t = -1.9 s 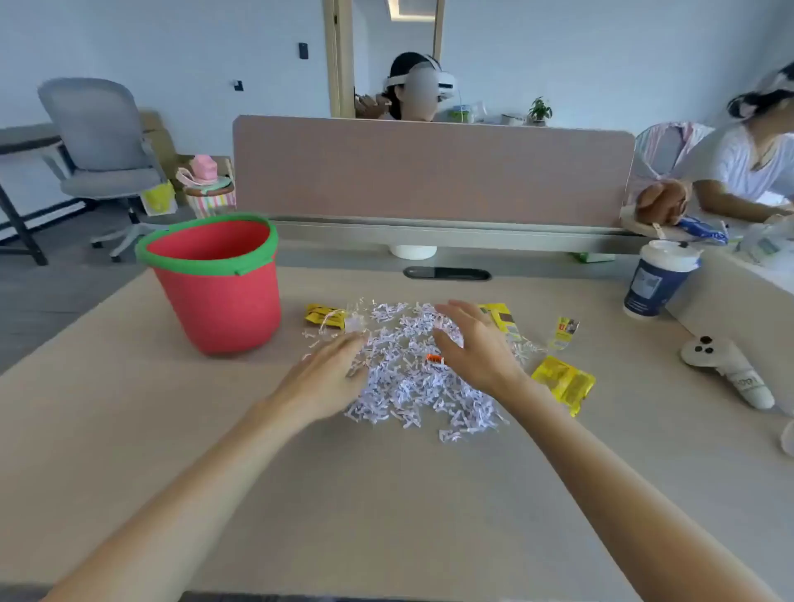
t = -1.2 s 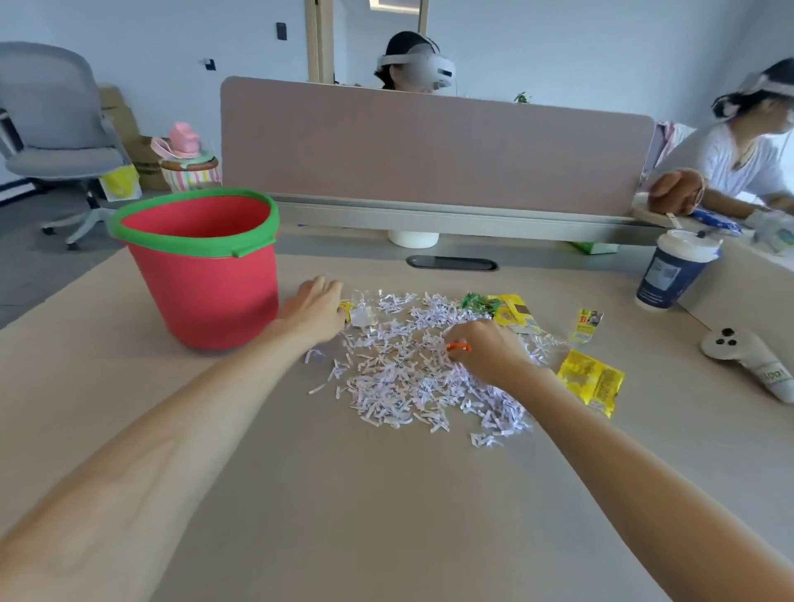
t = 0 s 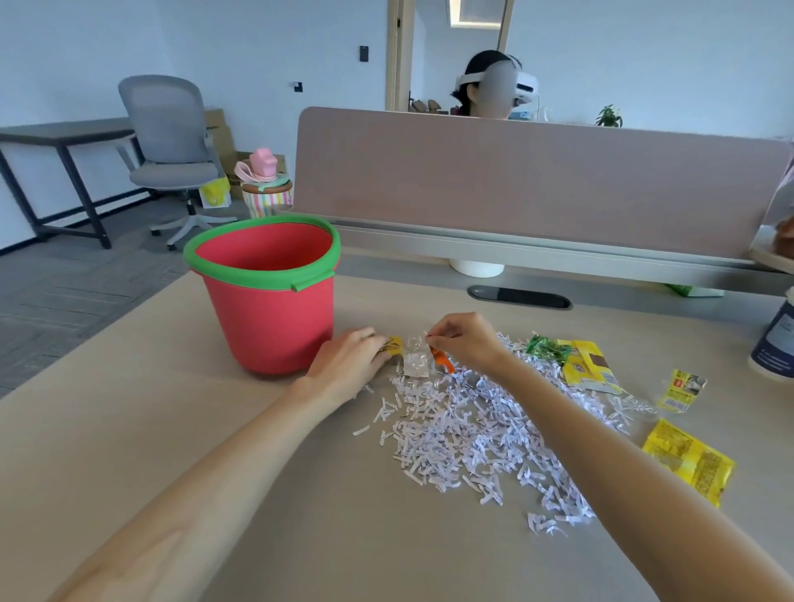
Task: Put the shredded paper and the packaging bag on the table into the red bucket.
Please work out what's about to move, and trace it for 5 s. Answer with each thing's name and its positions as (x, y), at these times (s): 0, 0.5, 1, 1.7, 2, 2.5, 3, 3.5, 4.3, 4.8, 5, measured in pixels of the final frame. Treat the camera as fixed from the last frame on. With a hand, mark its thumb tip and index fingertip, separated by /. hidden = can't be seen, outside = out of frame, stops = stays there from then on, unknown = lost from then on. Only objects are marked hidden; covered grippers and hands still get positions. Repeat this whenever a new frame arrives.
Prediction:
small yellow wrapper: (392, 346) (404, 288) (276, 168) hidden hidden hidden hidden hidden hidden hidden hidden
orange and clear wrapper: (443, 361) (438, 320) (328, 214) hidden hidden hidden hidden hidden hidden hidden hidden
small clear whitish packet: (418, 361) (418, 361) (418, 361) (418, 361) (418, 361) (425, 350) (459, 360) (473, 355) (414, 321) (269, 250) (221, 255)
green and yellow snack bag: (574, 360) (574, 360) (574, 360) (574, 360) (574, 360) (574, 360) (539, 349) (519, 341) (459, 299) (313, 221) (279, 232)
left hand: (390, 348)/(389, 338) (396, 288)/(401, 284) (269, 161)/(268, 180) (307, 217)/(318, 219) (395, 261)/(405, 256) (425, 360)/(411, 342) (461, 344)/(456, 337) (464, 337)/(484, 335) (422, 302)/(419, 277) (259, 215)/(250, 211) (215, 227)/(228, 223)
right hand: (429, 341)/(429, 341) (437, 300)/(437, 302) (349, 190)/(343, 187) (355, 242)/(338, 233) (431, 281)/(419, 270) (528, 343)/(524, 334) (528, 358)/(545, 354) (525, 332)/(522, 329) (488, 298)/(482, 277) (352, 213)/(332, 209) (311, 221)/(295, 220)

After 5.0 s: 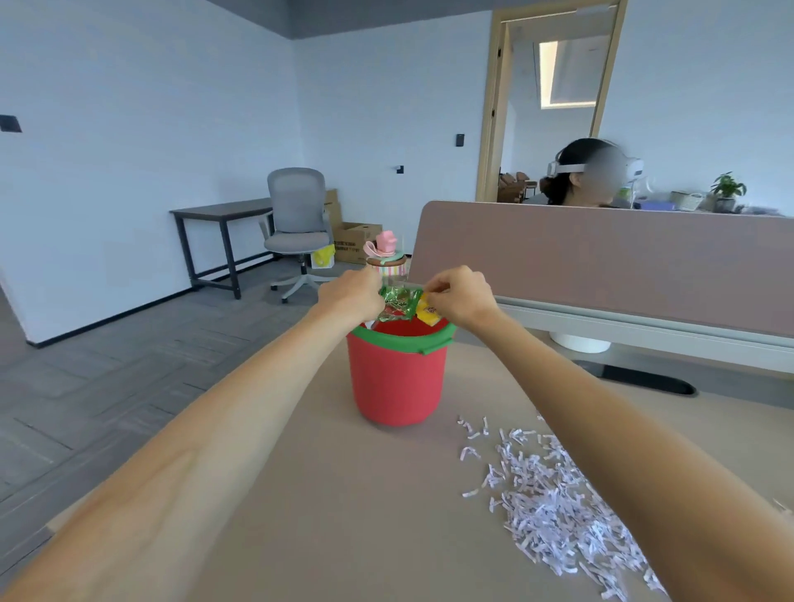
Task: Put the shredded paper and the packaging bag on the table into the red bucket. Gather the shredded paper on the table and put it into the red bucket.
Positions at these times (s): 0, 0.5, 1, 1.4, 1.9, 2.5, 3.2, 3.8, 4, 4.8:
white shredded paper: (558, 509) (558, 509) (558, 509) (558, 509) (568, 475) (548, 358) (416, 264) (567, 491) stops
left hand: (365, 299)/(372, 296) (401, 290)/(406, 290) (539, 375)/(545, 369) (589, 548)/(573, 449) (567, 488)/(548, 458) (539, 363)/(533, 355) (403, 263)/(392, 246) (389, 276)/(395, 279) (396, 273)/(402, 279) (604, 503)/(578, 438)
right hand: (437, 296)/(423, 295) (448, 295)/(437, 289) (595, 380)/(585, 364) (639, 533)/(622, 447) (610, 482)/(603, 460) (604, 371)/(599, 385) (438, 261)/(427, 272) (422, 287)/(411, 272) (432, 272)/(426, 264) (651, 509)/(634, 449)

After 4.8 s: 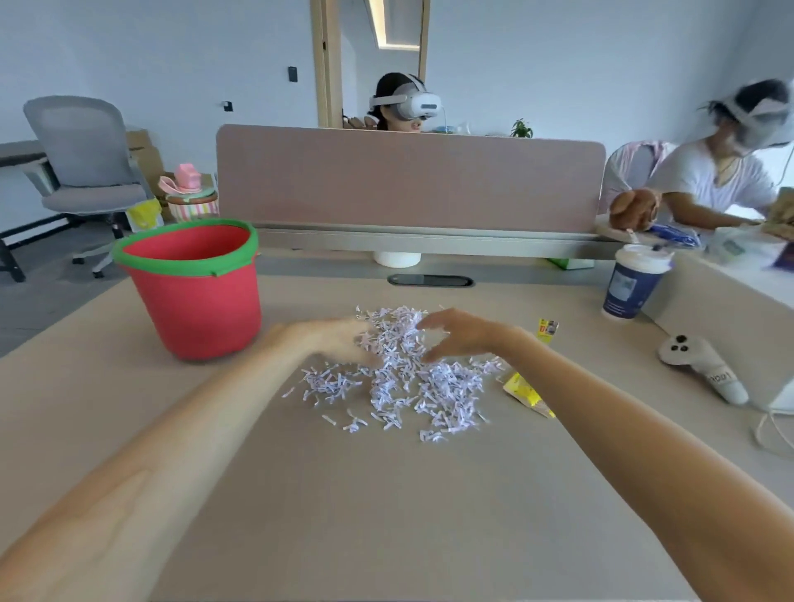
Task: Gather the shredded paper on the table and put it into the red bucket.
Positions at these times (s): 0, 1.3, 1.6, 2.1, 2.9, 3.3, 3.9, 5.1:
white shredded paper: (403, 370) (394, 370) (407, 374) (405, 372) (399, 364) (397, 345) (324, 226) (348, 367)
left hand: (385, 365)/(375, 327) (369, 324)/(358, 308) (399, 328)/(391, 316) (407, 313)/(401, 299) (393, 362)/(389, 344) (379, 333)/(377, 317) (311, 223)/(311, 222) (179, 232)/(172, 209)
right hand: (418, 361)/(413, 325) (434, 327)/(444, 320) (443, 338)/(446, 335) (430, 322)/(442, 309) (427, 358)/(410, 349) (419, 314)/(407, 312) (353, 232)/(333, 224) (205, 235)/(192, 224)

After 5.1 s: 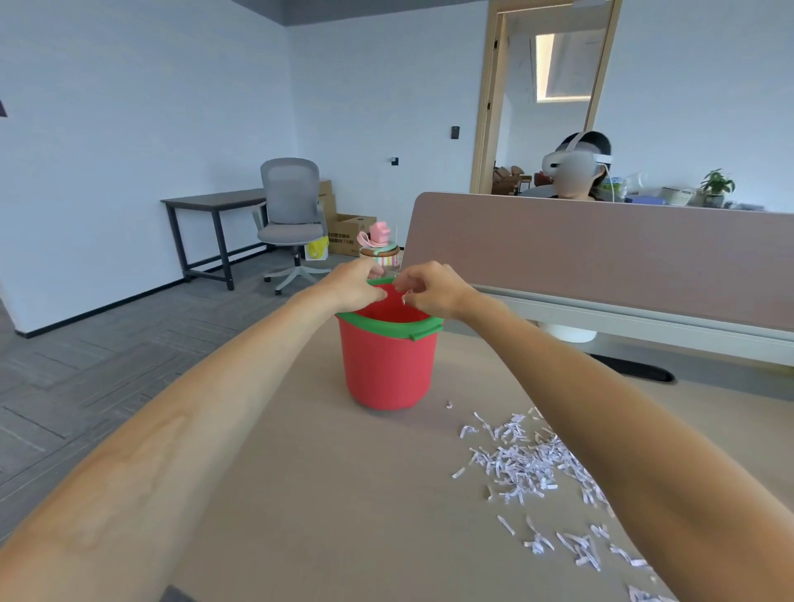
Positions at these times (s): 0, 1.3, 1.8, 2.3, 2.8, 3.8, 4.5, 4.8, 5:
white shredded paper: (531, 465) (585, 474) (590, 473) (592, 463) (583, 460) (557, 456) (551, 456) (556, 460) (550, 464)
left hand: (387, 293)/(381, 270) (547, 516)/(539, 443) (561, 549)/(547, 457) (600, 554)/(567, 459) (558, 507)/(541, 438) (502, 430)/(476, 393) (531, 435)/(522, 410) (565, 418)/(547, 397) (574, 414)/(562, 400)
right hand: (407, 299)/(396, 286) (613, 531)/(626, 464) (646, 579)/(628, 479) (633, 580)/(619, 485) (615, 578)/(596, 472) (586, 400)/(606, 383) (591, 438)/(593, 415) (614, 463)/(631, 439) (593, 441)/(602, 418)

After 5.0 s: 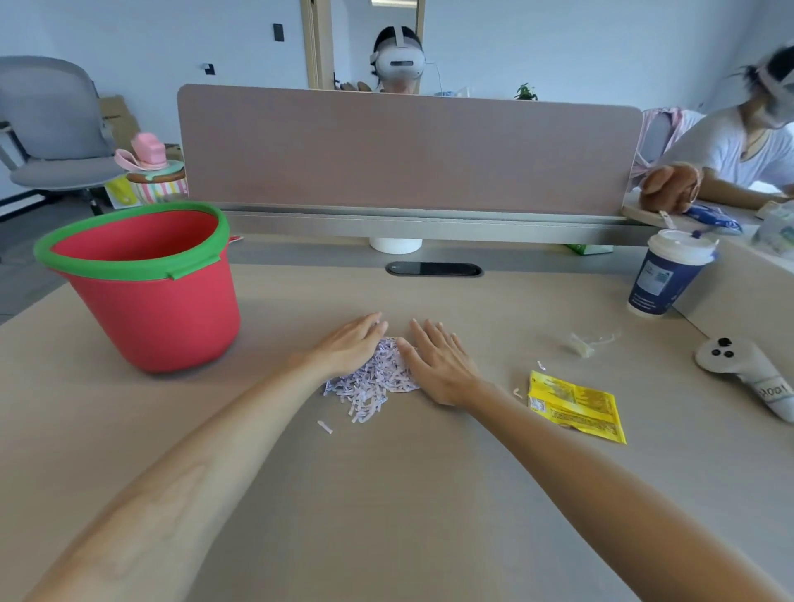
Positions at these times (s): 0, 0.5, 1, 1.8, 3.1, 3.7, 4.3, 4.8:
white shredded paper: (376, 375) (361, 365) (359, 358) (368, 345) (139, 211) (361, 369) (361, 369) (370, 361)
left hand: (387, 323)/(381, 312) (328, 390)/(322, 345) (355, 382)/(336, 335) (335, 337)/(324, 342) (96, 205)/(71, 217) (118, 216)/(111, 202) (248, 219)/(248, 214) (354, 385)/(345, 343)
right hand: (403, 344)/(415, 320) (371, 402)/(380, 337) (363, 372)/(371, 334) (395, 329)/(395, 330) (152, 186)/(148, 197) (159, 221)/(157, 204) (298, 230)/(294, 220) (401, 367)/(414, 339)

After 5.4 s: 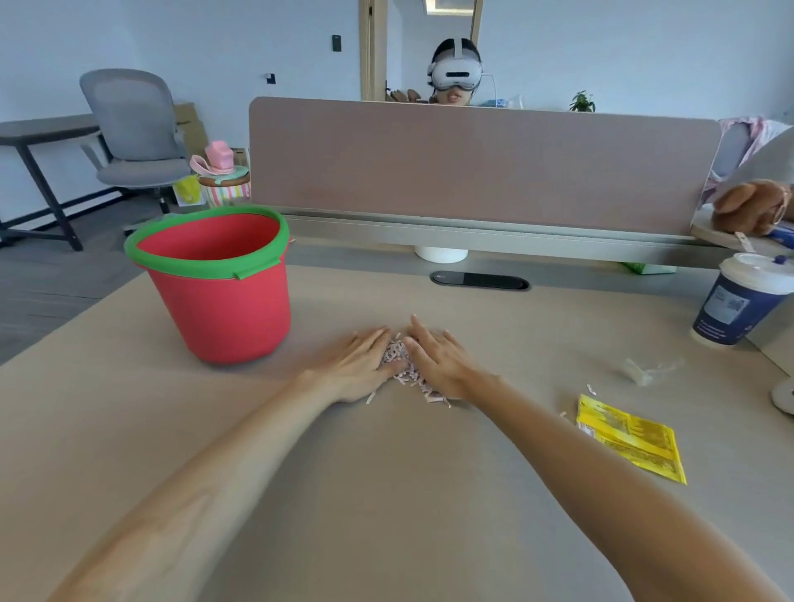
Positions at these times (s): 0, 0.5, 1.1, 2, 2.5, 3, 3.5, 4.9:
white shredded paper: (401, 360) (398, 364) (395, 352) (350, 220) (197, 210) (400, 360) (400, 360) (380, 359)
left hand: (405, 360)/(391, 328) (378, 402)/(363, 337) (388, 351)/(371, 349) (331, 220)/(312, 221) (185, 200)/(162, 202) (212, 225)/(202, 215) (303, 223)/(303, 223) (371, 364)/(365, 335)
right hand: (409, 340)/(414, 316) (414, 408)/(422, 338) (411, 349)/(406, 343) (374, 217)/(371, 233) (216, 203)/(226, 215) (234, 216)/(228, 212) (343, 220)/(336, 222) (398, 357)/(387, 333)

